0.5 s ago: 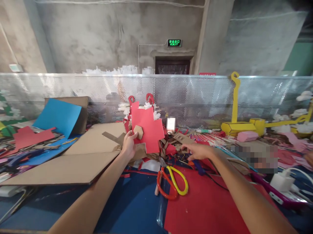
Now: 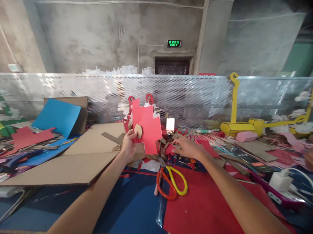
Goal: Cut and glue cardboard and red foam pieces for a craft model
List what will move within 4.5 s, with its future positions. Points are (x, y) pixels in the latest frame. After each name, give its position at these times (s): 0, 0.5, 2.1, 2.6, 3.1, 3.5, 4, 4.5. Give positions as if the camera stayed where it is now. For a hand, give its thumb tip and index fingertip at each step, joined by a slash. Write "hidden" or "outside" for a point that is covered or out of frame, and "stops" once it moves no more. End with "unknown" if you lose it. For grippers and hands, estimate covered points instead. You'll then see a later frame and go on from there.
notched red foam sheet: (147, 127) (149, 128) (147, 192) (148, 187) (160, 172) stops
small brown cardboard hexagon: (138, 131) (140, 132) (140, 172) (140, 168) (141, 168) (142, 168) (143, 168) (145, 168)
left hand: (139, 132)/(136, 130) (140, 133)/(138, 131) (138, 170)/(141, 166) (137, 165)/(141, 164) unknown
right hand: (173, 151)/(173, 146) (171, 143)/(171, 146) (169, 172)/(168, 175) (155, 160)/(146, 160) (150, 162)/(149, 159) (151, 151)/(149, 152) (153, 168)/(149, 168) (151, 167)/(147, 164)

